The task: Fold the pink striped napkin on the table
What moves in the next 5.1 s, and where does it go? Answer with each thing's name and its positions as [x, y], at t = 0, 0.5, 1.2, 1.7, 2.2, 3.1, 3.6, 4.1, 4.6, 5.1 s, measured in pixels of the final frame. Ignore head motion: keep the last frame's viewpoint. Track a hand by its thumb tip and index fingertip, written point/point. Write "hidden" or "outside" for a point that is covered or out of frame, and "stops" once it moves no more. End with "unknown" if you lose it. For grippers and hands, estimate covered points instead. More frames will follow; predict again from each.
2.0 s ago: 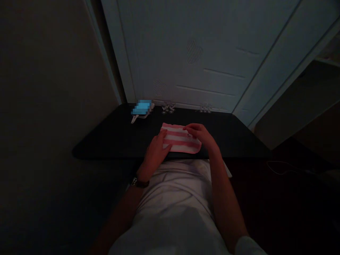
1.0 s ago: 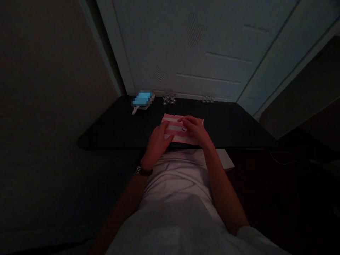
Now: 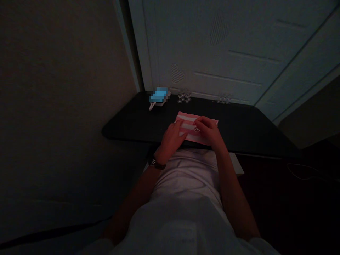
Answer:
small shiny metal ring: [197, 129] [204, 132] [200, 130] [208, 130] [211, 130] [203, 131] [204, 131] [201, 128] [200, 127] [194, 129]
left hand: [185, 133]/[185, 122] [185, 133]/[185, 123] [185, 134]/[186, 123] [185, 134]/[186, 124] [185, 134]/[186, 124] [185, 134]/[186, 125] [184, 133]/[186, 124] [192, 142]/[192, 130] [188, 135]/[189, 134] [184, 132]/[186, 131]
right hand: [198, 122]/[196, 125] [204, 127]/[201, 128] [204, 123]/[199, 125] [211, 125]/[207, 126] [214, 124]/[210, 125] [209, 126]/[204, 126] [210, 126]/[205, 126] [206, 124]/[202, 124] [204, 124]/[201, 122] [197, 129]/[197, 131]

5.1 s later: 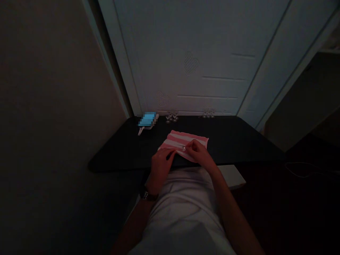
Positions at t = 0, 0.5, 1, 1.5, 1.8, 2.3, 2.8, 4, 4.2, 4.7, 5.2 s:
small shiny metal ring: [184, 148] [194, 142] [181, 143] [178, 147] [176, 148] [178, 145] [177, 149] [178, 145] [179, 146] [188, 145] [182, 149]
left hand: [175, 153]/[177, 151] [172, 151]/[173, 147] [172, 152]/[172, 143] [170, 152]/[173, 145] [170, 152]/[173, 144] [169, 152]/[172, 144] [173, 152]/[174, 144] [176, 152]/[177, 145] [177, 152]/[178, 146] stops
right hand: [187, 148]/[188, 149] [195, 144]/[196, 145] [184, 145]/[183, 143] [180, 146]/[179, 146] [179, 148]/[176, 146] [182, 147]/[180, 144] [180, 147]/[178, 146] [181, 145]/[180, 142] [183, 145]/[181, 141] [191, 144]/[188, 139] [184, 145]/[180, 143]

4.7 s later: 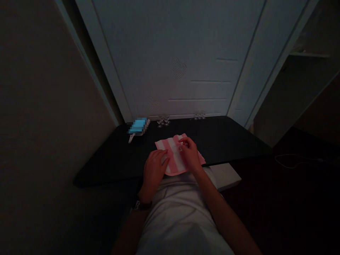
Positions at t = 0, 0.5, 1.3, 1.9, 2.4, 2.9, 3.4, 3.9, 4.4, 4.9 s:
small shiny metal ring: [181, 148] [175, 153] [170, 151] [170, 149] [174, 149] [185, 144] [180, 145] [173, 149] [193, 145] [188, 144]
left hand: [168, 158]/[169, 151] [169, 158]/[170, 153] [167, 158]/[170, 155] [167, 158]/[169, 154] [168, 158]/[170, 156] [167, 157]/[169, 155] [165, 158]/[168, 153] [164, 158]/[167, 154] [163, 158]/[167, 153] [173, 163]/[178, 158]
right hand: [183, 147]/[180, 142] [176, 148]/[172, 147] [171, 151]/[170, 146] [168, 156]/[167, 149] [174, 154]/[171, 150] [182, 149]/[181, 146] [179, 152]/[178, 148] [173, 155]/[170, 150] [194, 150]/[191, 144] [189, 147]/[185, 145]

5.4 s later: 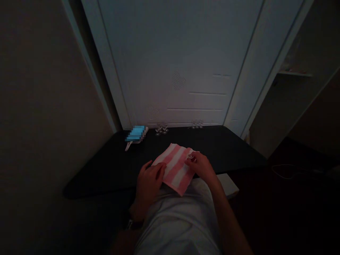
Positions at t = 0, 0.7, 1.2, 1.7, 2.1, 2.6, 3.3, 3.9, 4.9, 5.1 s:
pink and white striped napkin: [175, 167] [178, 167] [182, 164] stops
small shiny metal ring: [191, 157] [194, 153] [171, 152] [175, 153] [182, 147] [193, 150] [168, 161] [203, 154] [165, 160] [169, 160]
left hand: [164, 169]/[168, 166] [162, 169]/[165, 161] [158, 168]/[160, 162] [159, 167]/[162, 164] [160, 167]/[162, 163] [160, 167]/[162, 163] [159, 165]/[161, 161] [160, 171]/[163, 167] stops
right hand: [187, 162]/[188, 161] [192, 157]/[193, 158] [169, 157]/[169, 154] [174, 157]/[174, 154] [179, 152]/[180, 151] [188, 154]/[188, 151] [163, 167]/[164, 165] [199, 158]/[197, 158] [165, 164]/[164, 161] [170, 166]/[170, 162]

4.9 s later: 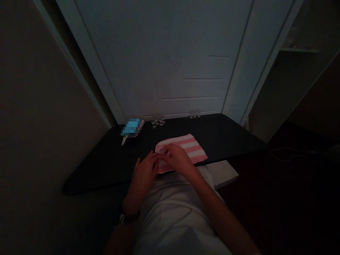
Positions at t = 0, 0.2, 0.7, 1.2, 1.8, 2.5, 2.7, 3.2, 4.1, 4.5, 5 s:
small shiny metal ring: [161, 152] [166, 152] [168, 146] [194, 142] [155, 143] [160, 142] [188, 137] [159, 140] [188, 131] [164, 140] [160, 134]
left hand: [158, 162]/[162, 157] [157, 163]/[162, 156] [156, 160]/[157, 153] [156, 158]/[159, 153] [155, 159]/[157, 154] [155, 156]/[157, 152] [155, 156]/[157, 152] [156, 156]/[157, 151] [156, 157]/[158, 152] [156, 157]/[158, 152] [156, 151]/[158, 148]
right hand: [162, 156]/[161, 152] [167, 157]/[167, 153] [168, 150]/[167, 147] [190, 146]/[189, 144] [155, 148]/[153, 146] [161, 147]/[160, 145] [186, 142]/[185, 139] [159, 145]/[158, 142] [187, 135]/[186, 134] [166, 144]/[165, 142] [161, 140]/[159, 138]

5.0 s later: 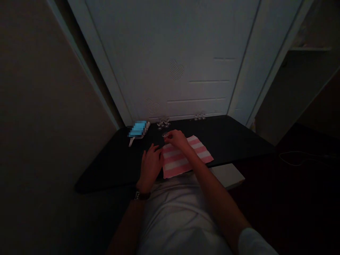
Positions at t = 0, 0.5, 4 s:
small shiny metal ring: [165, 135] [180, 134] [173, 142]
right hand: [166, 141]/[165, 139] [180, 139]/[179, 137] [171, 148]/[170, 145]

